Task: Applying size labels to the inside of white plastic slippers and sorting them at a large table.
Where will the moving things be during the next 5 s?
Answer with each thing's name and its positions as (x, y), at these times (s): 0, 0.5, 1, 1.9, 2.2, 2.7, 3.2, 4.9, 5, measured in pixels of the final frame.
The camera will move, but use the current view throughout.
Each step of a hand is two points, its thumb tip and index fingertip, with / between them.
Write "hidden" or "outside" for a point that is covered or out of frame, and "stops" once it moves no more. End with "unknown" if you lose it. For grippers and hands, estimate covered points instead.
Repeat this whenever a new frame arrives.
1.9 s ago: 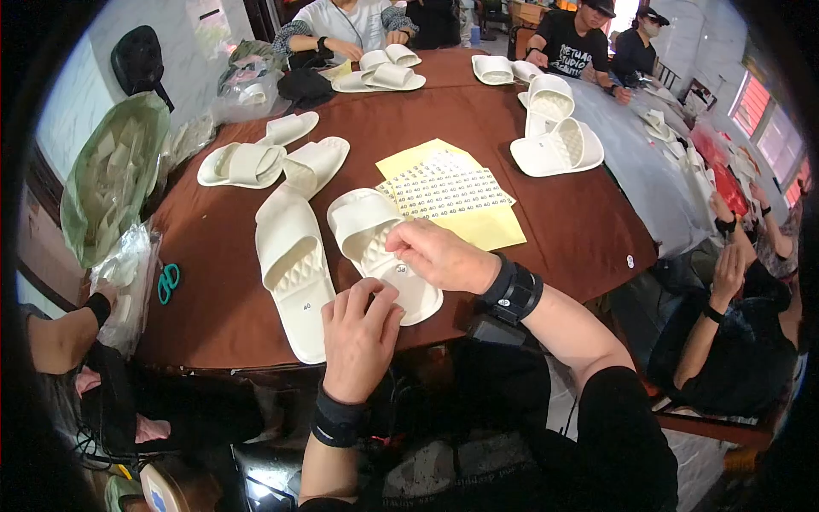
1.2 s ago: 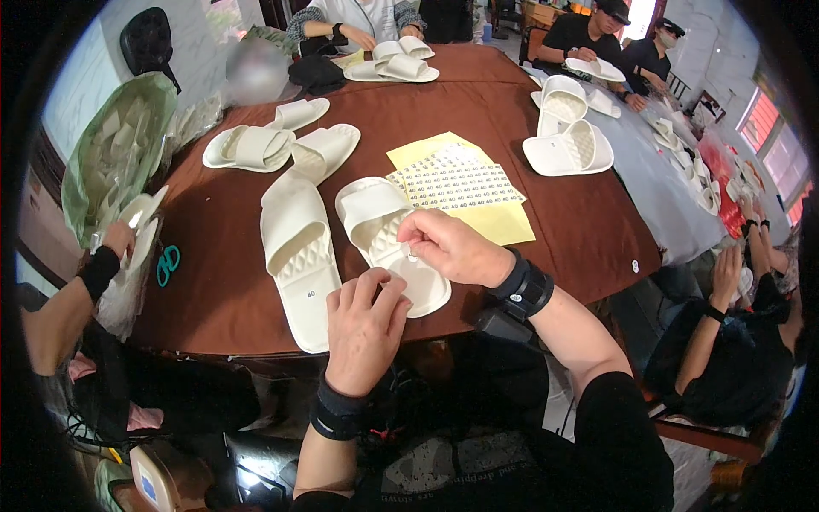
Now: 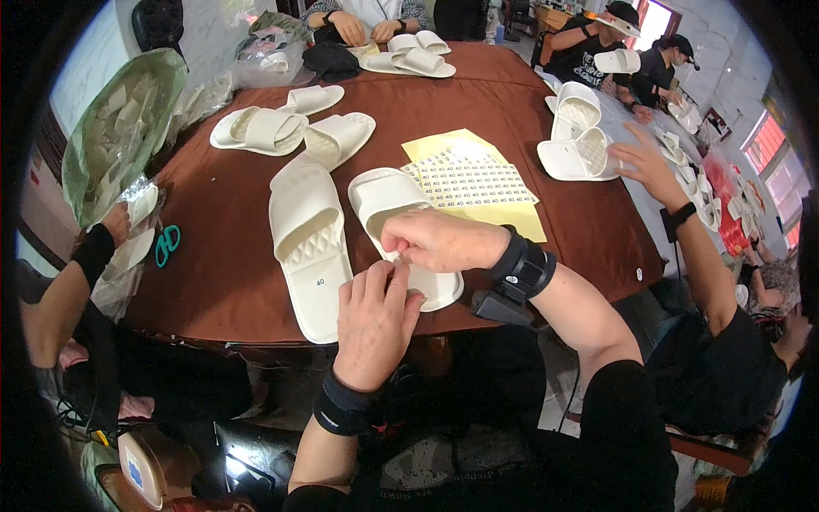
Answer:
white slipper: (310, 250) (310, 250) (310, 250) (310, 250) (310, 250) (310, 250) (317, 245) (325, 259) (289, 271)
white slipper: (399, 233) (401, 234) (401, 233) (399, 230) (397, 231) (402, 236) (387, 225) (417, 263) (409, 264)
left hand: (413, 299)/(405, 264) (413, 298)/(408, 269) (416, 292)/(407, 257) (421, 290)/(408, 258) (421, 295)/(407, 265) (261, 285)/(262, 280) (287, 274)/(283, 259) (312, 313)/(313, 278) (283, 325)/(283, 291)
right hand: (403, 249)/(394, 245) (399, 238)/(393, 233) (398, 238)/(390, 233) (399, 240)/(391, 236) (397, 243)/(391, 237) (397, 240)/(386, 237) (355, 257)/(334, 221) (407, 267)/(390, 239) (414, 227)/(396, 205)

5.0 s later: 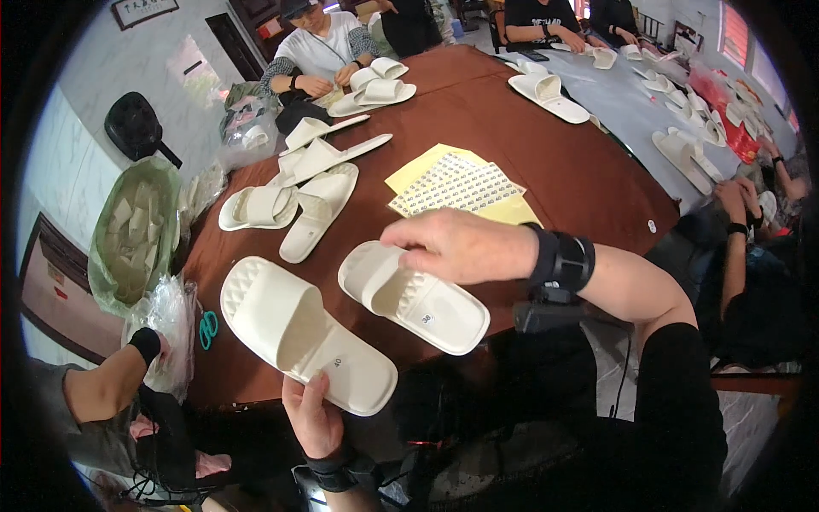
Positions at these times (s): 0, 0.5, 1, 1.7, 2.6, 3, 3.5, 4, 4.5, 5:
white slipper: (307, 333) (320, 354) (301, 334) (303, 318) (345, 299) (401, 226) (552, 108) (555, 127) stops
white slipper: (412, 297) (417, 308) (394, 266) (411, 276) (447, 296) (483, 242) (561, 118) (566, 135) stops
left hand: (322, 376)/(316, 346) (333, 384)/(329, 363) (356, 373)/(331, 353) (408, 343)/(374, 325) (455, 349)/(421, 316) (476, 316)/(446, 273) (368, 280)/(359, 256) (291, 245)/(272, 238) (304, 242)/(284, 240) (291, 229)/(295, 227)
right hand: (405, 263)/(386, 248) (387, 315)/(354, 281) (368, 226)/(381, 177) (412, 246)/(407, 207) (478, 299)/(449, 235) (522, 219)/(505, 174) (581, 113)/(577, 96) (550, 151)/(534, 142) (527, 188)/(512, 188) (533, 203)/(518, 205)

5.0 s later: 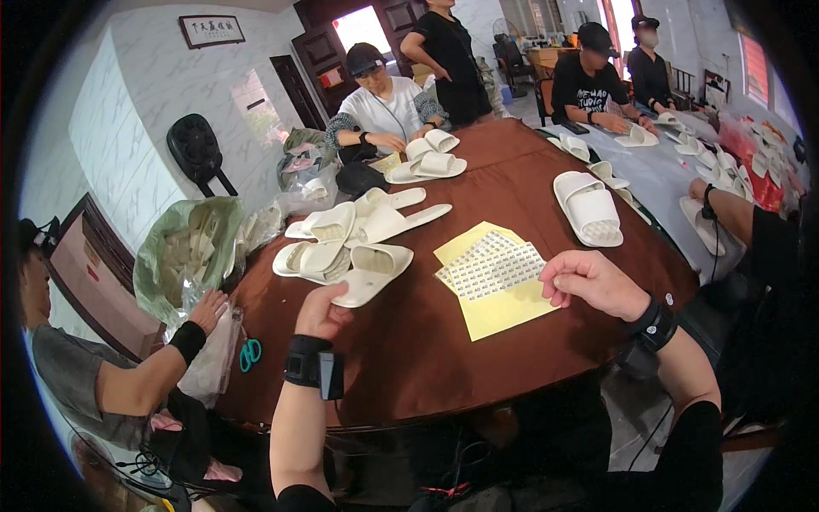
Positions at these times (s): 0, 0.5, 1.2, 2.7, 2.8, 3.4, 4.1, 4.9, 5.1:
white slipper: (371, 273) (316, 222) (429, 282) (459, 314) (451, 317) (430, 334) stops
white slipper: (397, 221) (397, 221) (397, 221) (389, 354) (383, 357) (377, 353) (372, 350) stops
left hand: (345, 281)/(348, 280) (270, 253)/(285, 245) (381, 334)/(401, 310) (355, 344)/(354, 315) (350, 350)/(348, 321) (393, 390)/(389, 365) (442, 394)/(441, 375) stops
right hand: (556, 280)/(543, 281) (544, 291)/(532, 291) (510, 318)/(491, 300) (466, 333)/(447, 311) (457, 337)/(438, 316) (445, 328)/(446, 300) (462, 353)/(450, 343) (434, 338)/(423, 328) (432, 348)/(418, 340)

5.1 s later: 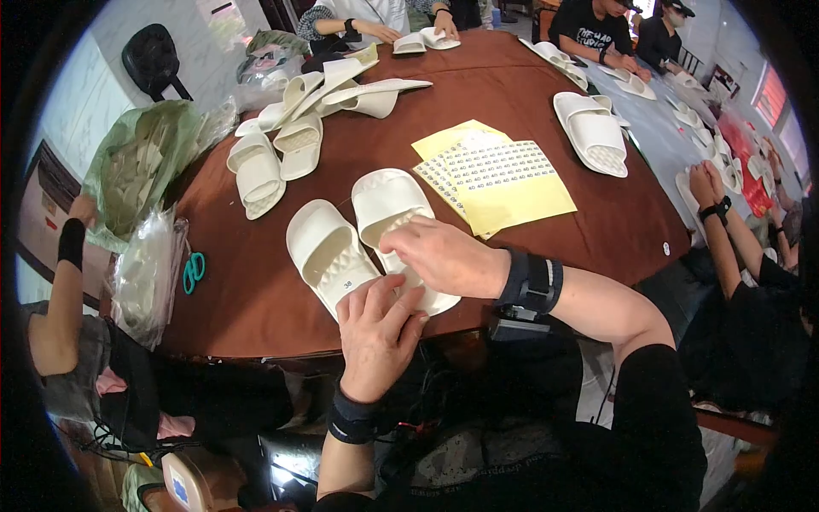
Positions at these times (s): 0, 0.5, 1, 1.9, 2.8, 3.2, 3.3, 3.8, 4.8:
white slipper: (403, 238) (401, 239) (401, 239) (401, 238) (400, 238) (402, 240) (403, 241) (415, 238) (421, 268)
white slipper: (333, 257) (333, 257) (333, 257) (333, 257) (333, 257) (333, 257) (333, 257) (345, 269) (327, 276)
left hand: (416, 316)/(417, 291) (417, 316)/(412, 289) (418, 315)/(413, 289) (418, 315)/(412, 288) (418, 315)/(412, 286) (410, 316)/(409, 292) (377, 313)/(376, 294) (306, 283)/(287, 259) (303, 286)/(292, 265)
right hand: (405, 258)/(388, 247) (431, 281)/(410, 271) (426, 272)/(409, 265) (427, 284)/(417, 275) (429, 281)/(420, 272) (449, 292)/(436, 287) (459, 293)/(444, 288) (435, 219)/(414, 203) (387, 248)/(346, 245)

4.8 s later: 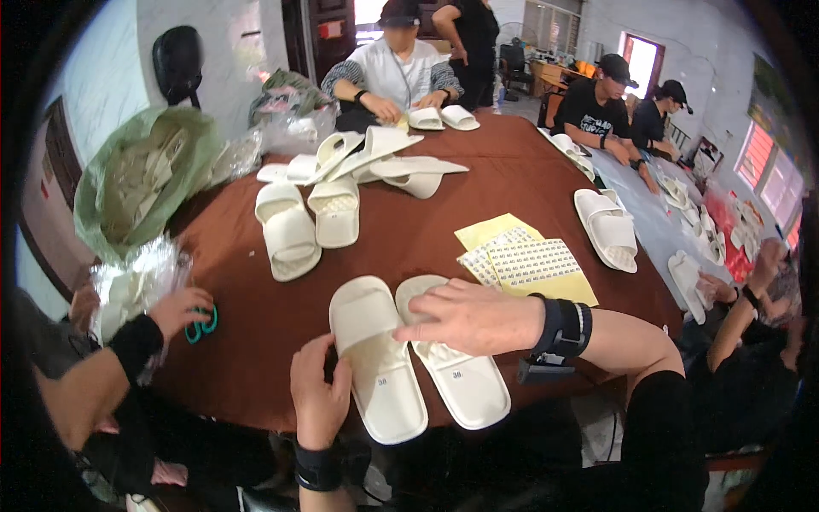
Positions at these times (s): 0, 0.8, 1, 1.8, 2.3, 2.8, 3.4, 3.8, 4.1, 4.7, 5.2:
white slipper: (452, 352) (491, 312) (565, 210) (600, 187) stops
white slipper: (376, 358) (452, 267) (539, 175) hidden hidden hidden hidden hidden hidden hidden hidden
white slipper: (290, 238) (290, 238) (290, 238) (290, 238) (277, 246) (289, 251) (353, 253) (450, 295) (462, 274) (471, 218) (493, 256)
white slipper: (282, 211) (282, 211) (282, 211) (282, 211) (270, 215) (272, 221) (393, 308) (474, 353) (452, 335) (402, 250) (374, 317)
left hand: (341, 363)/(331, 340) (326, 362)/(319, 343) (326, 362)/(319, 345) (250, 252)/(246, 252) (288, 236)/(272, 240) (285, 244)/(267, 237) (358, 335)/(341, 304) (421, 368)/(430, 327) (397, 339)/(409, 294) (358, 277)/(362, 271) (285, 241)/(305, 239)
right hand: (441, 336)/(402, 330) (487, 249)/(481, 238) (570, 180)/(562, 166) (587, 279)/(583, 261) (503, 331)/(486, 328) (485, 337)/(470, 330) (491, 286)/(478, 265) (494, 257)/(477, 252) (502, 241)/(492, 251) (520, 212)/(504, 215) (549, 186)/(534, 194)

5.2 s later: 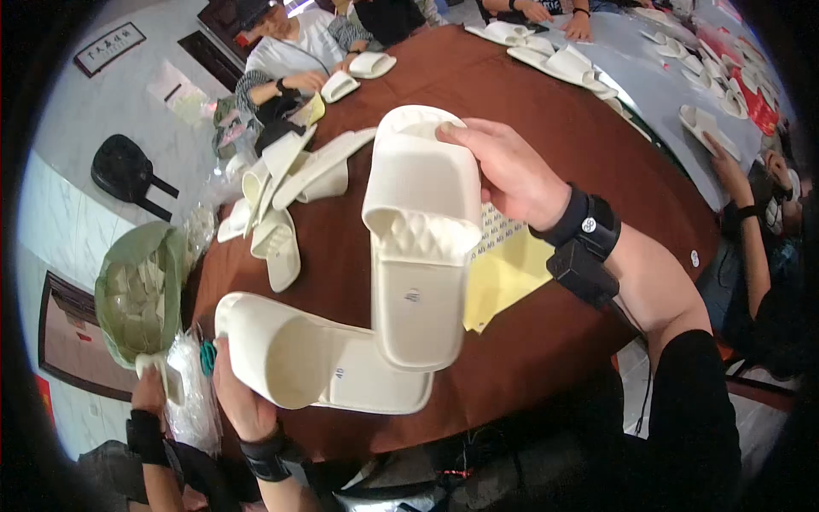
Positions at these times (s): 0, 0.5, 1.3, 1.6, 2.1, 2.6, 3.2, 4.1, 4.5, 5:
white slipper: (422, 239) (427, 315) (432, 320) (443, 330) (427, 307) (426, 308) (422, 311) (419, 312) (445, 325) (448, 323)
white slipper: (320, 358) (367, 365) (358, 353) (358, 353) (358, 353) (358, 353) (358, 353) (358, 353) (361, 355) (354, 357)
left hand: (218, 338)/(238, 319) (288, 309)/(307, 306) (462, 417)/(455, 388) (470, 414)/(467, 392) (464, 393)/(460, 374) (462, 393)/(459, 376) (455, 391)/(455, 376) (443, 391)/(442, 381) (385, 399)/(379, 386) (324, 398)/(333, 388)
right hand: (441, 129)/(430, 148) (407, 225)/(406, 238) (403, 249)/(387, 235) (410, 299)/(389, 287) (448, 347)/(434, 335) (447, 351)/(436, 340) (444, 351)/(435, 340) (442, 359)/(432, 346) (466, 405)/(458, 390) (502, 374)/(500, 359)

